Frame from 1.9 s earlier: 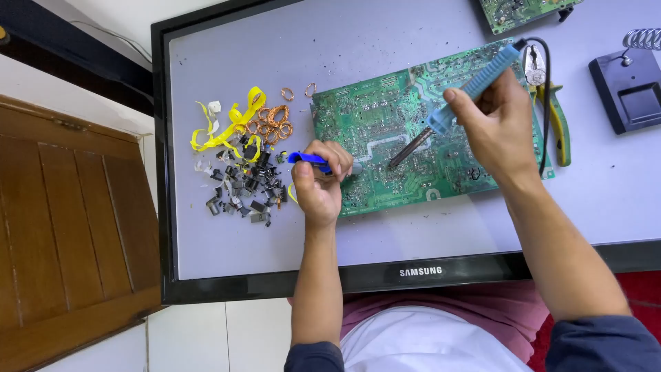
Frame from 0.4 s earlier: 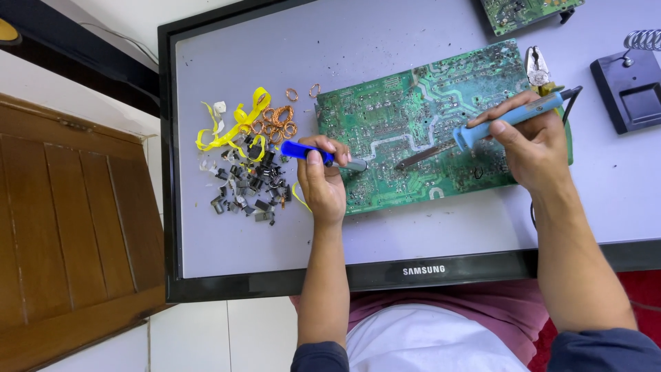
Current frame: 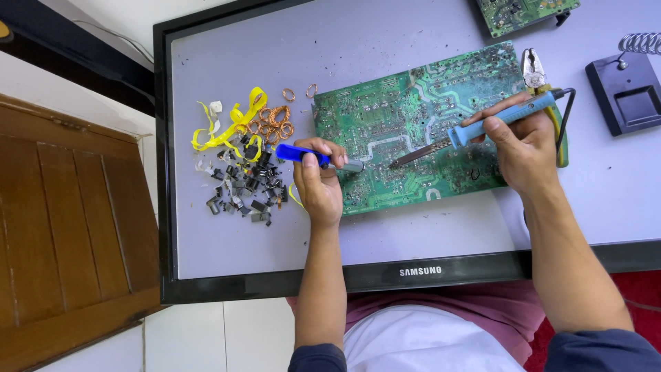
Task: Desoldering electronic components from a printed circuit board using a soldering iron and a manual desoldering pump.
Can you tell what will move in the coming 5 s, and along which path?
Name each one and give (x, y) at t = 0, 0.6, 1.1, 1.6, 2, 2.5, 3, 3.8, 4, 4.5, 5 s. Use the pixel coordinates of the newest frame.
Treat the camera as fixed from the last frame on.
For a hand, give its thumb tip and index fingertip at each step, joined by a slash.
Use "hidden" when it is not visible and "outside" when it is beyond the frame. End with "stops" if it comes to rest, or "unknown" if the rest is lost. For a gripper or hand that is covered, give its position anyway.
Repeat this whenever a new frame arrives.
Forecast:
light blue soldering iron: (470, 132) (470, 129) (470, 129) (454, 145) (435, 144) (465, 132) (467, 132) (446, 149) (424, 148) (413, 147) (455, 132)
blue and grey desoldering pump: (320, 159) (319, 159) (318, 159) (320, 159) (319, 160) (316, 161) (316, 162) (315, 161) (315, 160) (319, 153) (340, 149)
left hand: (310, 155)/(326, 155) (309, 155)/(325, 154) (308, 154)/(324, 155) (311, 154)/(326, 155) (308, 156)/(324, 156) (304, 156)/(321, 155) (304, 158)/(321, 156) (303, 157)/(319, 155) (301, 154)/(319, 153) (330, 150)/(326, 139) (357, 144)/(348, 135)
right hand: (487, 118)/(486, 115) (488, 114)/(487, 111) (487, 112)/(487, 111) (456, 145)/(456, 132) (424, 147)/(435, 136) (477, 117)/(482, 116) (481, 119)/(483, 115) (443, 154)/(445, 139) (412, 154)/(420, 141) (401, 150)/(414, 144) (462, 118)/(472, 117)

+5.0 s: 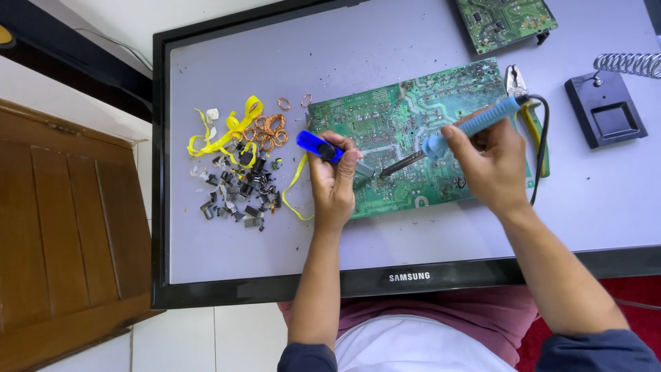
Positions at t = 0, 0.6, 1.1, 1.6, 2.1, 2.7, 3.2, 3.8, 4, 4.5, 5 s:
light blue soldering iron: (444, 142) (469, 151) (466, 144) (457, 146) (454, 145) (459, 144) (457, 144) (463, 139) (455, 142) (462, 138) (456, 143)
blue and grey desoldering pump: (335, 156) (372, 163) (324, 165) (326, 167) (325, 156) (322, 159) (320, 161) stops
left hand: (351, 152)/(342, 143) (391, 166)/(386, 158) (301, 167)/(330, 159) (312, 159)/(339, 181) (328, 154)/(344, 149) (320, 157)/(335, 158) (318, 159)/(334, 159) stops
right hand: (450, 129)/(460, 128) (480, 138)/(484, 137) (480, 130)/(482, 132) (468, 133)/(469, 135) (467, 130)/(468, 131) (475, 129)/(475, 128) (471, 129)/(471, 128) (476, 124)/(479, 122) (467, 126)/(470, 126) (475, 120)/(478, 121) (470, 126)/(472, 126)

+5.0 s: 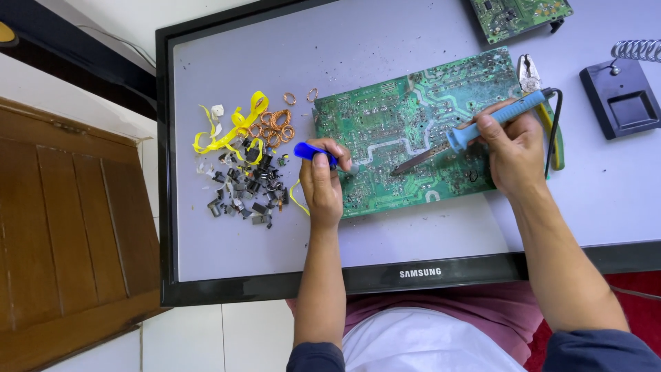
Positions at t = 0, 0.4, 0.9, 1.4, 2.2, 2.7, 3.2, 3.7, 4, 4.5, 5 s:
light blue soldering iron: (467, 134) (475, 128) (478, 132) (484, 129) (479, 133) (480, 134) (481, 107) (443, 97) (442, 97) (459, 98) (472, 106)
right hand: (481, 116)/(483, 116) (492, 110)/(492, 111) (495, 114)/(496, 114) (504, 110)/(502, 111) (497, 114)/(498, 112) (500, 114)/(498, 113) (495, 87)/(496, 87) (442, 73)/(444, 78) (440, 76)/(442, 78) (464, 72)/(466, 75) (486, 80)/(488, 81)

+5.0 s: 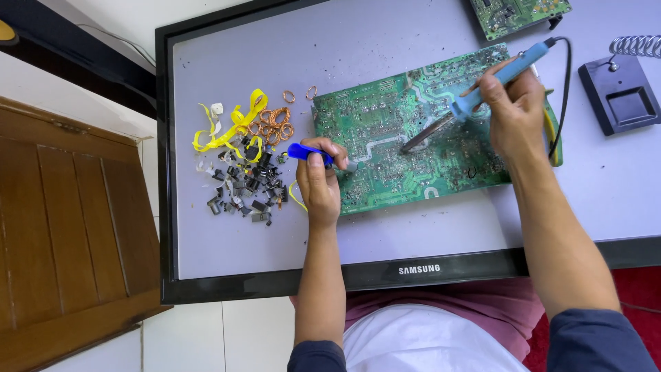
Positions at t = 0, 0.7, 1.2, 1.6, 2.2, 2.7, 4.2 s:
light blue soldering iron: (470, 102) (475, 120) (470, 122) (444, 139) (469, 128) (477, 120) (470, 117)
right hand: (484, 77)/(486, 77) (492, 97)/(493, 97) (485, 103)/(487, 103) (444, 134)/(445, 128) (482, 109)/(486, 108) (494, 95)/(494, 96) (485, 94)/(486, 95)

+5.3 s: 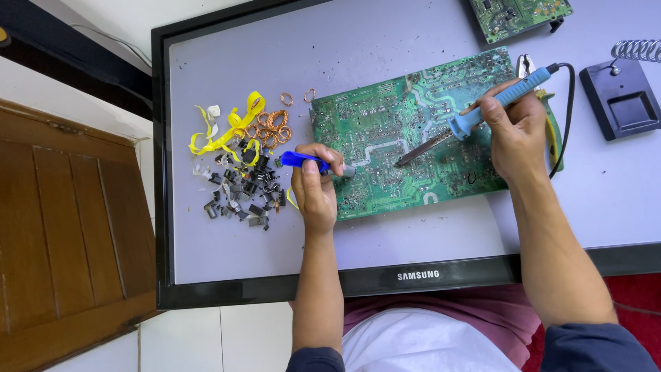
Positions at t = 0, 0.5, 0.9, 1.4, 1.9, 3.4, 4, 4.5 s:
light blue soldering iron: (470, 121) (472, 118) (477, 117) (472, 121) (450, 130) (487, 120) (478, 122) (474, 122)
blue and grey desoldering pump: (318, 164) (319, 164) (318, 165) (318, 165) (315, 164) (366, 136) (332, 146) (329, 162)
left hand: (310, 161)/(329, 161) (311, 162)/(330, 162) (312, 162)/(329, 162) (310, 162)/(329, 162) (300, 159)/(323, 156) (387, 135)/(378, 125) (342, 141)/(339, 133) (305, 163)/(347, 176)
right hand: (487, 98)/(487, 99) (491, 96)/(491, 96) (496, 93)/(496, 94) (487, 98)/(487, 99) (445, 118)/(460, 113) (497, 99)/(504, 103) (489, 98)/(497, 102) (486, 102)/(494, 104)

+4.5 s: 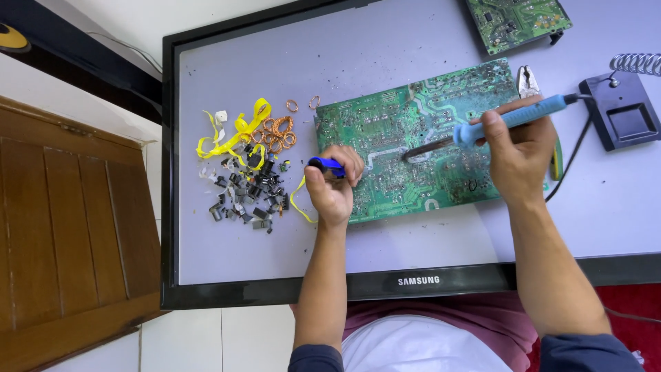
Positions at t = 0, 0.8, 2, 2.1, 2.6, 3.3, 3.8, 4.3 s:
blue and grey desoldering pump: (334, 167) (347, 150) (338, 154) stops
left hand: (311, 168)/(351, 181) (352, 150)/(369, 148) (333, 152)/(351, 152) (333, 152)/(351, 152) (336, 152)/(352, 152) (332, 152)/(350, 152) stops
right hand: (488, 112)/(495, 114) (482, 111)/(492, 118) (485, 108)/(489, 115) (497, 103)/(502, 110) (492, 104)/(495, 112) (490, 103)/(493, 110) (476, 116)/(482, 114) (491, 105)/(491, 119)

